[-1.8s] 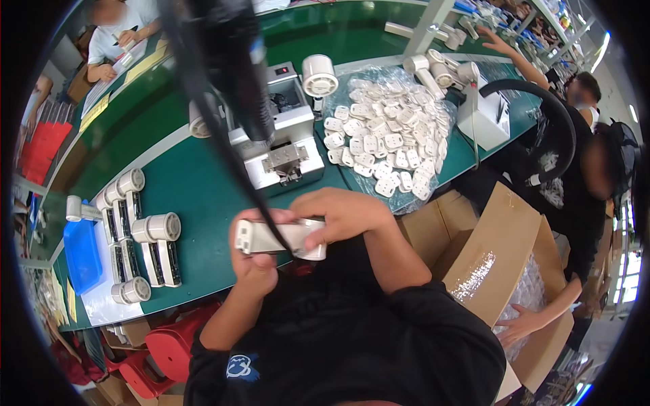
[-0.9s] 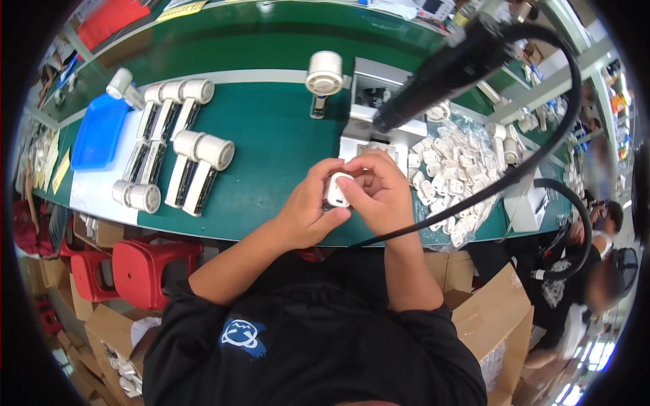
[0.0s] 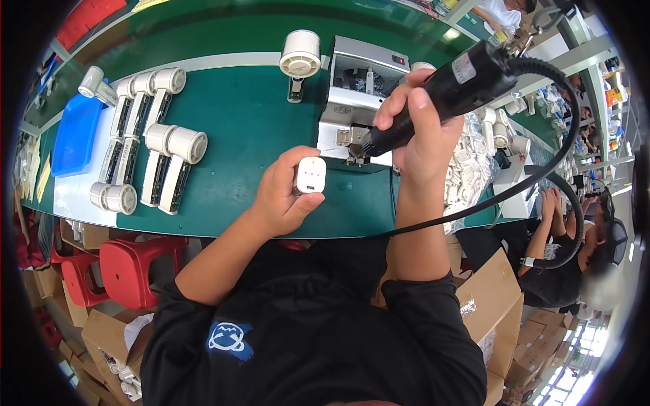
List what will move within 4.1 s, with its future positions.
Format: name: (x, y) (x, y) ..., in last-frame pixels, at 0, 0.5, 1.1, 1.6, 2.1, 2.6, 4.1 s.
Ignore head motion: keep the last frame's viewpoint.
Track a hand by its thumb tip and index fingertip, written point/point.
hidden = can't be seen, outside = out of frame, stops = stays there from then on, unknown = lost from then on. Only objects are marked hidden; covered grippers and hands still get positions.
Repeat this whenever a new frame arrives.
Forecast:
black electric screwdriver: (442, 98) (464, 127) (476, 127) (444, 105) (444, 107) (435, 106) (493, 125)
white plastic end cap: (311, 175) (324, 176) (327, 175) (309, 172) (306, 173) (302, 172) (317, 173)
left hand: (324, 199)/(312, 152) (338, 198)/(325, 154) (339, 197)/(329, 153) (324, 199)/(311, 149) (323, 200)/(308, 148) (317, 196)/(304, 148) (331, 197)/(317, 149)
right hand: (414, 89)/(411, 75) (467, 137)/(432, 86) (497, 153)/(433, 70) (411, 101)/(415, 78) (412, 104)/(414, 79) (399, 108)/(401, 85) (550, 150)/(472, 34)

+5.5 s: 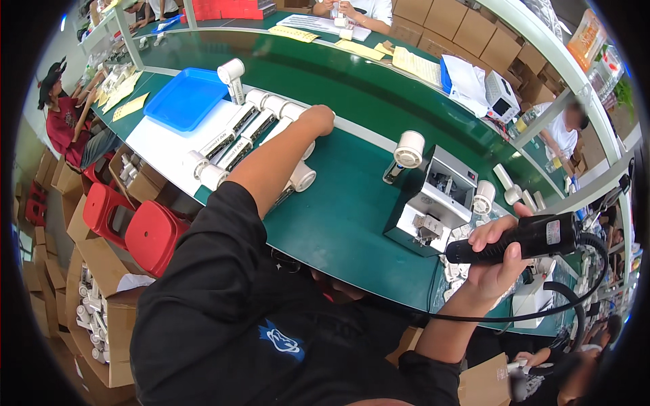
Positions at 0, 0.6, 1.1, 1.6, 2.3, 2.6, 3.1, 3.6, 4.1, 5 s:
black electric screwdriver: (515, 240) (519, 191) (523, 198) (513, 200) (494, 207) (496, 202) (504, 184) stops
white handheld fan: hidden (499, 177) (499, 177) (499, 177) (499, 177) (499, 177) (499, 177) (490, 176) (494, 258) (358, 239)
left hand: (323, 126)/(326, 124) (357, 187)/(361, 172) (353, 215)/(358, 212) (358, 213)/(362, 211) (365, 220)/(367, 218) (367, 223)/(369, 220) (357, 217)/(360, 216) (358, 216)/(360, 214) (377, 247)/(388, 236) (370, 248)/(375, 212)
right hand: (516, 247)/(518, 201) (479, 207)/(505, 178) (466, 219)/(490, 193) (439, 234)/(467, 214) (440, 233)/(472, 208) (447, 229)/(474, 207) (553, 209)/(553, 203) (488, 184)/(497, 174) (501, 272)/(505, 253) (466, 243)/(471, 239)

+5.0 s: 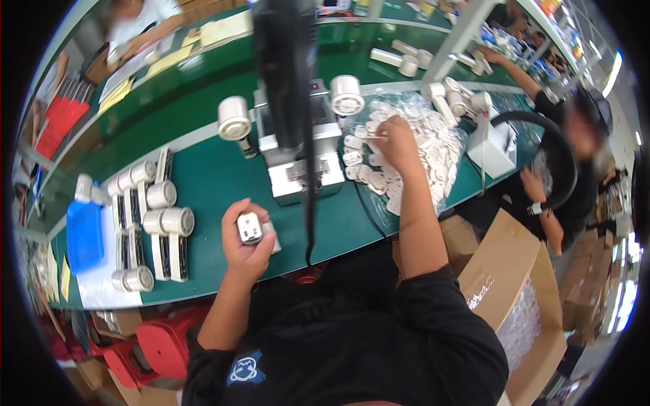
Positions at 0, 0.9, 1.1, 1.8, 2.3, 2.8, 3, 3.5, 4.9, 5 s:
black electric screwdriver: (284, 71) (284, 71) (369, 73) (377, 119) (367, 114) (350, 111) (361, 121) (352, 120) (297, 85) (297, 85)
white handheld fan: (257, 232) (273, 219) (276, 215) (276, 217) (283, 215) (285, 217) (287, 218) (271, 222) (205, 197) (209, 192)
white plastic end cap: (377, 137) (274, 213) (278, 210) (277, 212) (285, 210) (287, 212) (289, 214) (271, 217) (158, 156) (172, 143)
left hand: (271, 233)/(246, 201) (294, 226)/(270, 195) (291, 222)/(275, 194) (298, 226)/(275, 194) (305, 224)/(282, 193) (310, 228)/(286, 194) (307, 230)/(283, 194) (292, 234)/(269, 196) (133, 179)/(165, 140) (139, 164)/(177, 130)
right hand: (379, 140)/(381, 133) (303, 224)/(297, 194) (300, 122)/(336, 61) (319, 157)/(326, 110) (284, 161)/(292, 71) (274, 175)/(281, 86) (292, 191)/(284, 90) (308, 159)/(317, 118) (252, 216)/(230, 173) (250, 237)/(230, 183)

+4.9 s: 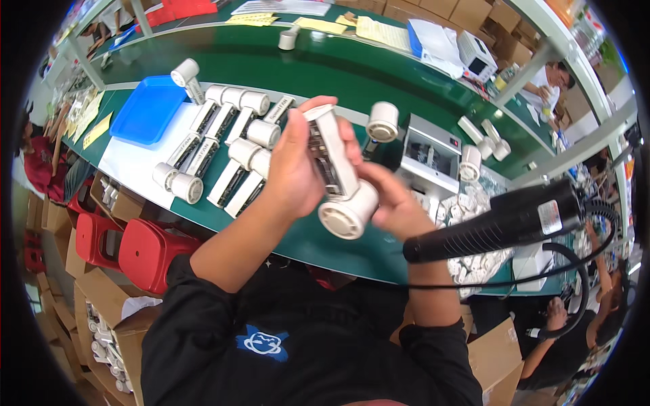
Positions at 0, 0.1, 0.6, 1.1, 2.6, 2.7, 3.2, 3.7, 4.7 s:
white handheld fan: (337, 173) (338, 168) (354, 217) (346, 222) (310, 226) (305, 207) (311, 164) (298, 135) (297, 134)
white plastic end cap: (319, 110) (336, 109) (347, 214) (344, 226) (303, 209) (302, 176) (315, 119) hidden hidden
white handheld fan: (289, 38) (289, 38) (290, 31) (307, 1) (137, 95) stops
white handheld fan: (476, 137) (476, 137) (476, 137) (476, 137) (476, 137) (476, 137) (476, 137) (476, 137) (439, 118)
left hand: (289, 110)/(335, 101) (306, 104)/(352, 103) (296, 42)/(284, 30) (306, 16)/(306, 3) (128, 81)/(126, 71) (136, 69)/(138, 58) (296, 136)/(323, 132) (300, 109)/(313, 111) (283, 214)/(293, 205)
right hand: (371, 215)/(358, 166) (353, 229)/(347, 172) (377, 275)/(355, 231) (358, 257)/(351, 234) (337, 280)/(325, 236) (329, 259)/(324, 220) (310, 174)/(309, 165) (290, 149)/(304, 134) (438, 132)/(446, 118)

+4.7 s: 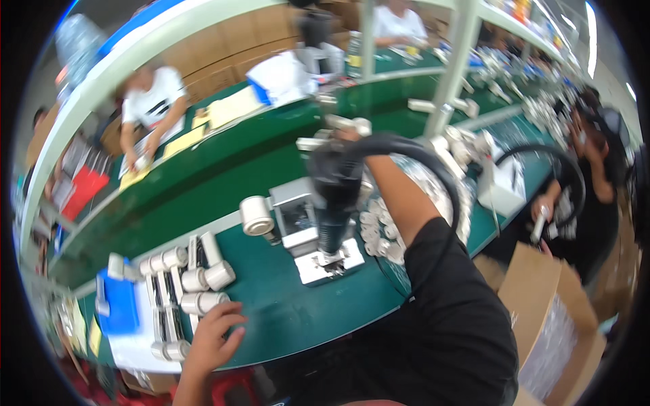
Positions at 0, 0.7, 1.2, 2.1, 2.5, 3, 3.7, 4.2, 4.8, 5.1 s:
black electric screwdriver: (333, 198) (333, 198) (333, 198) (333, 198) (403, 142) (402, 170) (432, 105) (438, 143) (418, 103) (448, 168)
white handheld fan: (323, 142) (392, 284) (290, 322) (295, 310) (287, 315) (297, 312) (298, 310) (298, 310) (296, 310) (313, 307)
white plastic end cap: hidden hidden hidden (296, 304) (281, 308) (297, 309) (300, 306) (296, 307) (295, 307) (316, 303)
left hand: (242, 334)/(243, 323) (348, 332)/(332, 290) (310, 333)/(283, 304) (312, 315)/(296, 290) (288, 317)/(288, 294) (313, 330)/(300, 289) (323, 325)/(301, 291) (315, 324)/(295, 289) (313, 325)/(294, 290) (335, 320)/(314, 285)
right hand: (332, 154)/(330, 135) (425, 284)/(403, 257) (378, 228)/(374, 219) (352, 246)/(393, 178) (313, 225)/(318, 180) (330, 243)/(335, 208) (342, 149)/(367, 110) (343, 215)/(352, 171) (349, 153)/(367, 117) (342, 253)/(349, 192)

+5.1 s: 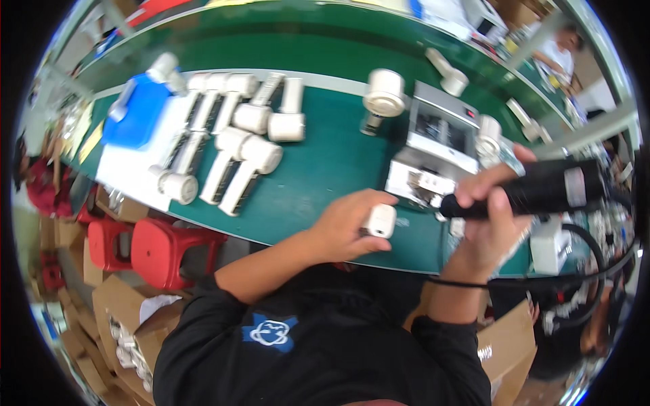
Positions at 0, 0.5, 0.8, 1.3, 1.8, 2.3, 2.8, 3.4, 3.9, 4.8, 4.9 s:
black electric screwdriver: (528, 190) (519, 185) (525, 197) (502, 171) (499, 160) (542, 195) (535, 185) (532, 193) (497, 167) (536, 186) (531, 187)
white handheld fan: (376, 223) (368, 216) (366, 205) (362, 211) (363, 212) (370, 212) (377, 214) (380, 217) (369, 214) (378, 216) (380, 216)
white plastic end cap: (381, 220) (374, 211) (372, 202) (365, 207) (367, 207) (376, 208) (383, 211) (385, 214) (372, 210) (385, 213) (386, 213)
left hand: (390, 250)/(389, 201) (382, 235)/(383, 192) (381, 224)/(379, 179) (375, 234)/(371, 182) (380, 236)/(372, 184) (388, 235)/(381, 189) (395, 239)/(389, 193) (395, 247)/(391, 194) (385, 244)/(380, 189) (393, 244)/(392, 196) (393, 244)/(392, 196)
right hand: (497, 194)/(513, 144) (490, 196)/(511, 139) (491, 206)/(522, 153) (462, 175)/(490, 145) (457, 162)/(481, 137) (524, 206)/(543, 137) (491, 201)/(515, 114) (492, 211)/(518, 127) (453, 171)/(478, 143) (474, 200)/(509, 115) (469, 198)/(505, 116)

